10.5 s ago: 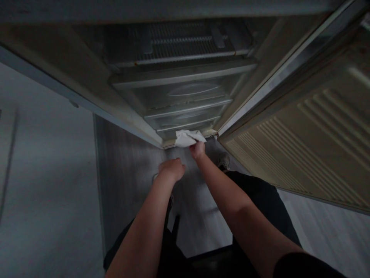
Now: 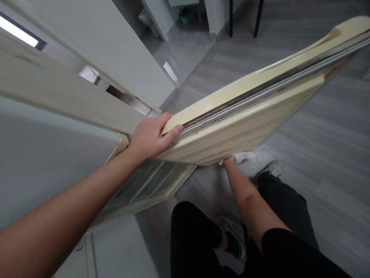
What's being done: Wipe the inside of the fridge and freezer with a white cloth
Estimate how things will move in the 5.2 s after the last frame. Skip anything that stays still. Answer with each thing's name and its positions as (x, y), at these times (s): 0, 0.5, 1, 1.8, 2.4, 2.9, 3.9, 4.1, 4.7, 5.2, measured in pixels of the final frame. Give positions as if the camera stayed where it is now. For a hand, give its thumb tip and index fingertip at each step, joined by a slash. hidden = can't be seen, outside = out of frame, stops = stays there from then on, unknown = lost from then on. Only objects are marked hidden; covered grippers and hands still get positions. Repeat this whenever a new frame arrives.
white cloth: hidden hidden hidden (331, 217) outside outside outside outside outside outside
white freezer door with cream trim: (243, 120) (228, 124) (211, 153) (222, 201) outside (146, 260) (119, 244) (120, 243) (123, 238) (123, 238)
left hand: (183, 126)/(174, 128) (183, 121)/(174, 123) (185, 127)/(175, 123) (176, 221)/(177, 190) outside outside (89, 238)/(72, 250) (86, 238)/(64, 247) (158, 277)/(160, 263) (163, 273)/(162, 256)

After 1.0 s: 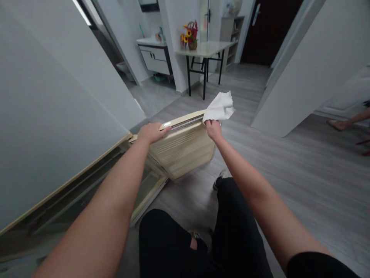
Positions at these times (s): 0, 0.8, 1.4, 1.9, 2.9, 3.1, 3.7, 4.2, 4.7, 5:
white cloth: hidden (223, 150) (199, 209) (191, 236) outside outside outside (132, 249) (156, 235) (165, 240)
white freezer door with cream trim: (182, 145) (190, 169) (170, 200) (130, 228) (95, 230) stops
left hand: (171, 127)/(161, 129) (165, 174)/(163, 163) (197, 251)/(192, 232) outside (46, 239)/outside (41, 239)/outside outside outside (138, 270)/(139, 268) (135, 271)/(137, 271)

